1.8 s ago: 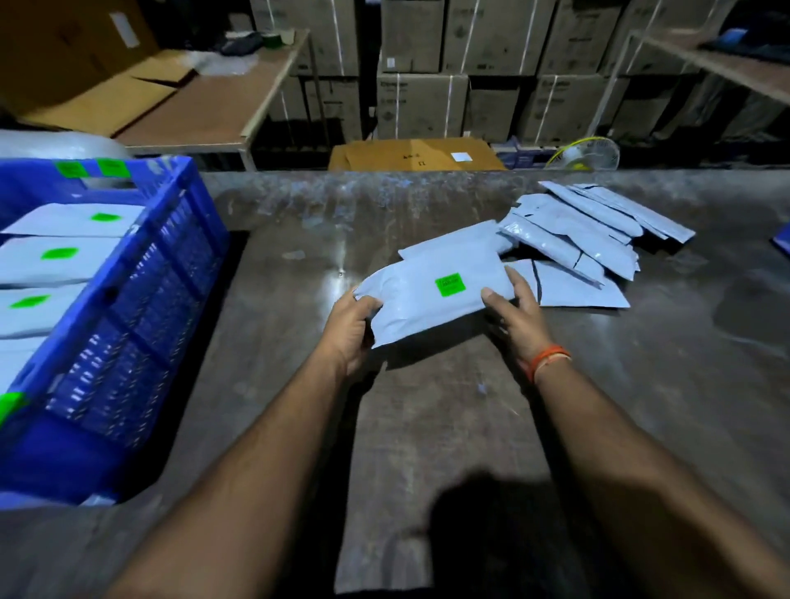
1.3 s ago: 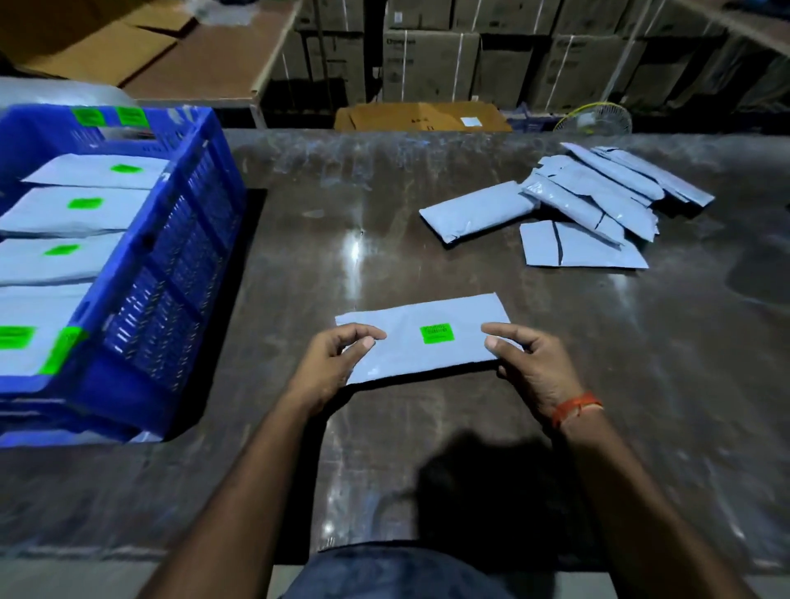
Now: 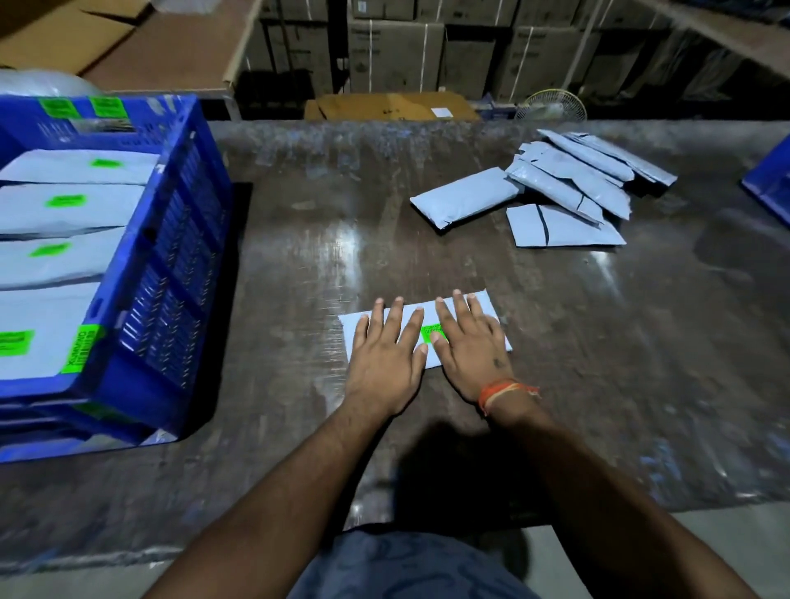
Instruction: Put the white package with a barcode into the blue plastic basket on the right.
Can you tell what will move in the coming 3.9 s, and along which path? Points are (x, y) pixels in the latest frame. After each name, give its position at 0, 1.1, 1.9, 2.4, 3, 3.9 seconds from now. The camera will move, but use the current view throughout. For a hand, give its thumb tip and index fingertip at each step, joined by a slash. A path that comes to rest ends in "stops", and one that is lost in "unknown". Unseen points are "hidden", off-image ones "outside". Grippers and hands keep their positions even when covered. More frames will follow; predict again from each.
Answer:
flat white package with green sticker: (425, 331) (388, 311) (122, 188) (98, 262) (102, 333) (26, 315)
left hand: (421, 344)/(414, 312) (344, 318)/(335, 297) outside outside outside (248, 225)/(240, 163)
right hand: (438, 332)/(442, 302) (453, 318)/(448, 290) (130, 182)/(117, 158) (45, 255)/(44, 232) (73, 357)/(87, 326) (299, 221)/(312, 175)

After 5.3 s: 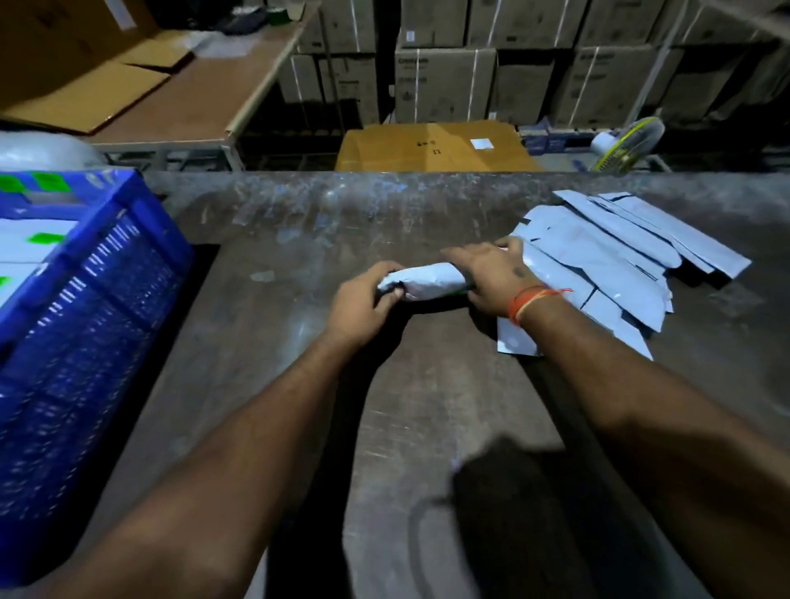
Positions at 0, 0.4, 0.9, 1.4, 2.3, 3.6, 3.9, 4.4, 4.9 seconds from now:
puffy white package with green sticker: (428, 280) (413, 407) (403, 487) (403, 483) (409, 492) outside outside outside outside
left hand: (397, 292)/(402, 277) (341, 371)/(334, 396) (371, 479)/(370, 429) (381, 497)/(386, 446) (355, 497)/(350, 463) outside outside outside outside
right hand: (478, 303)/(450, 261) (435, 394)/(429, 379) (418, 473)/(421, 426) (421, 491)/(426, 443) (453, 513)/(464, 470) outside outside outside outside

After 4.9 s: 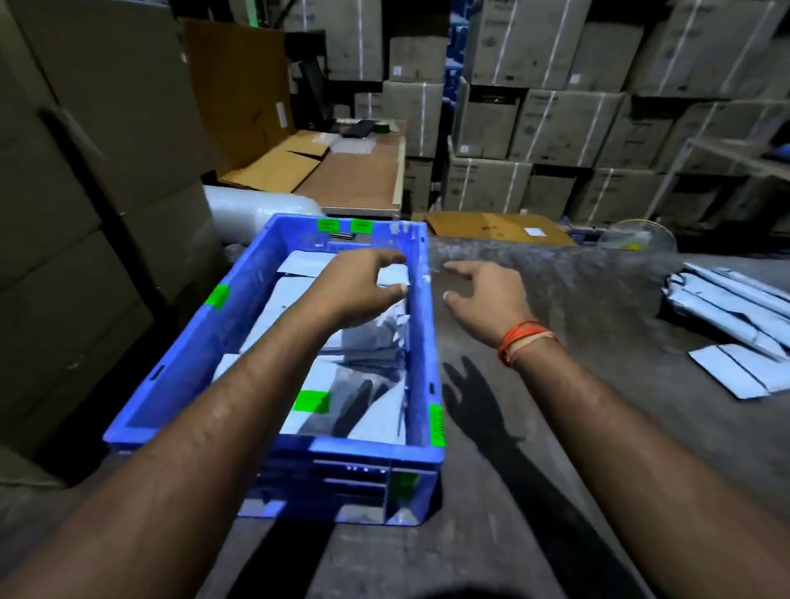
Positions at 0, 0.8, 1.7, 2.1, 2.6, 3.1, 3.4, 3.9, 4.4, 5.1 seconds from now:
small white package with barcode: (744, 369) (744, 369) (684, 342) (662, 410) (658, 445) (690, 461) (727, 465) outside outside outside
left hand: (404, 287)/(404, 256) (753, 403)/(727, 384) (721, 342)/(663, 345) (701, 403)/(682, 369) (704, 474)/(670, 451) (762, 504)/(739, 496) outside outside outside outside
right hand: (450, 294)/(446, 265) (774, 414)/(755, 391) outside outside outside outside outside outside outside outside

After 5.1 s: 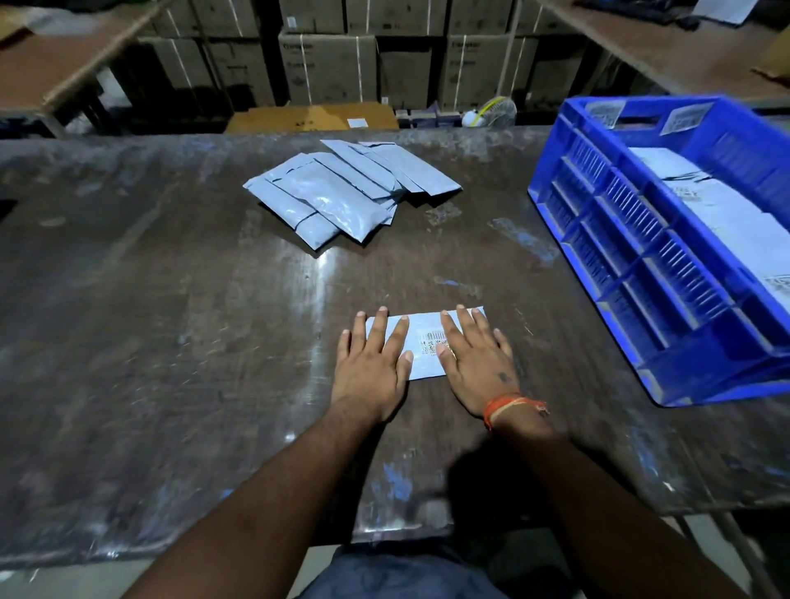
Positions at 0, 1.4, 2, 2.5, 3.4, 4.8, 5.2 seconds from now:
small white package with barcode: (423, 345) (564, 283) (493, 341) (474, 337) (491, 340) (558, 220) (748, 176)
left hand: (406, 352)/(399, 319) (487, 256)/(484, 247) (438, 310)/(456, 296) (459, 316)/(436, 316) (484, 344)/(463, 311) (472, 234)/(482, 222) (636, 176)/(645, 162)
right hand: (444, 346)/(447, 315) (617, 290)/(614, 278) (531, 372)/(519, 355) (507, 369)/(505, 370) (512, 340)/(494, 306) (604, 204)/(590, 197) (771, 172)/(763, 161)

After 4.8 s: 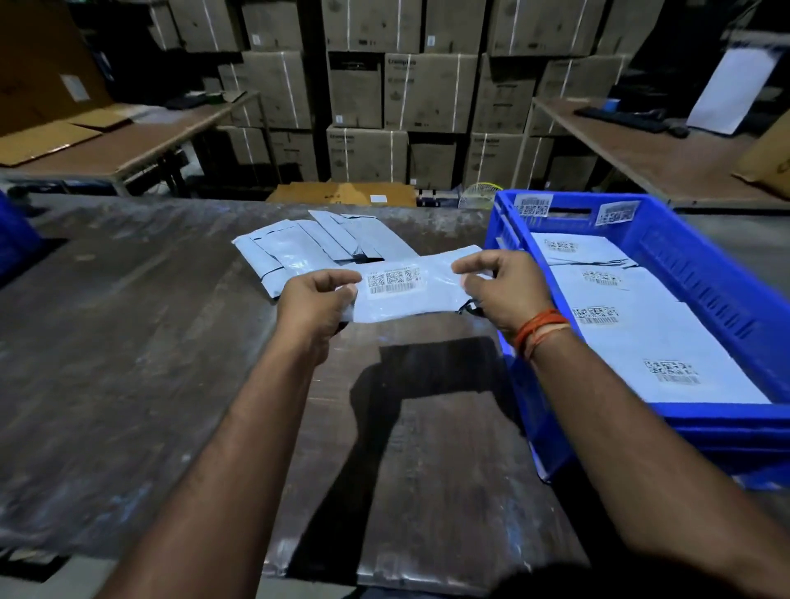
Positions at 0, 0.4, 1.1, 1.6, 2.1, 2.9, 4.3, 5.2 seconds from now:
small white package with barcode: (413, 285) (542, 261) (697, 366) (686, 366) (659, 374) stops
glossy white package with barcode: (294, 249) (294, 249) (294, 249) (294, 249) (294, 249) (296, 254) (373, 387) (422, 383)
left hand: (351, 291)/(359, 283) (470, 254)/(481, 244) (618, 366)/(625, 353) (621, 357)/(615, 343) (499, 265)/(489, 262) (305, 294)/(311, 282) (309, 352)/(311, 346) (375, 389)/(357, 360)
right hand: (466, 277)/(452, 269) (604, 261)/(596, 251) (784, 381)/(759, 375) (770, 360)/(756, 361) (545, 252)/(538, 249) (313, 296)/(328, 276) (432, 364)/(422, 364) (372, 434)/(370, 439)

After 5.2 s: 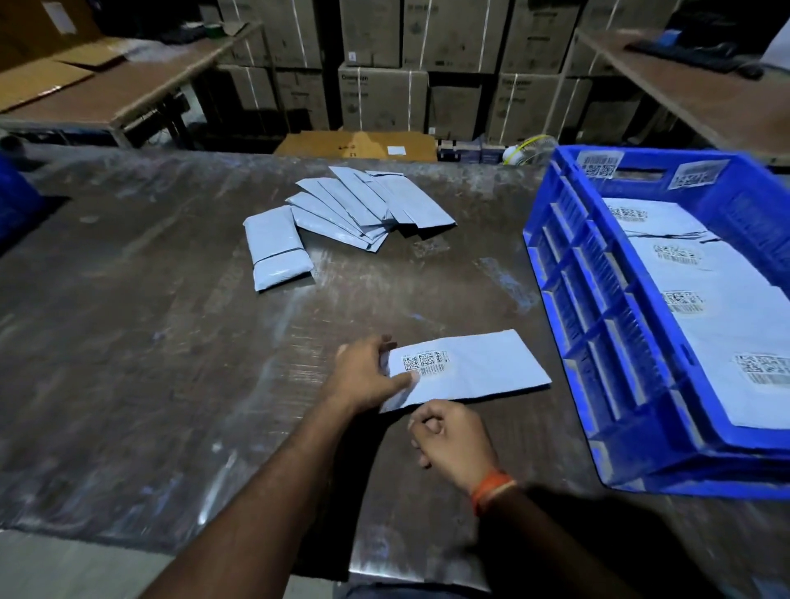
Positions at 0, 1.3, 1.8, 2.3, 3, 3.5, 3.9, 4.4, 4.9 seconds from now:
glossy white package with barcode: (464, 368) (452, 377) (463, 381) (450, 316) outside (747, 195) (666, 210) stops
left hand: (417, 377)/(393, 343) (418, 377)/(415, 342) (413, 392)/(406, 352) (392, 308)/(396, 284) (687, 208)/(700, 174) (647, 198)/(679, 170) (607, 198)/(599, 191) (622, 170)/(630, 140) (466, 184)/(470, 167)
right hand: (415, 428)/(412, 432) (478, 381)/(491, 352) (518, 395)/(518, 366) (542, 313)/(521, 298) outside outside (725, 205)/(712, 202) (716, 181)/(701, 178) (513, 172)/(501, 176)

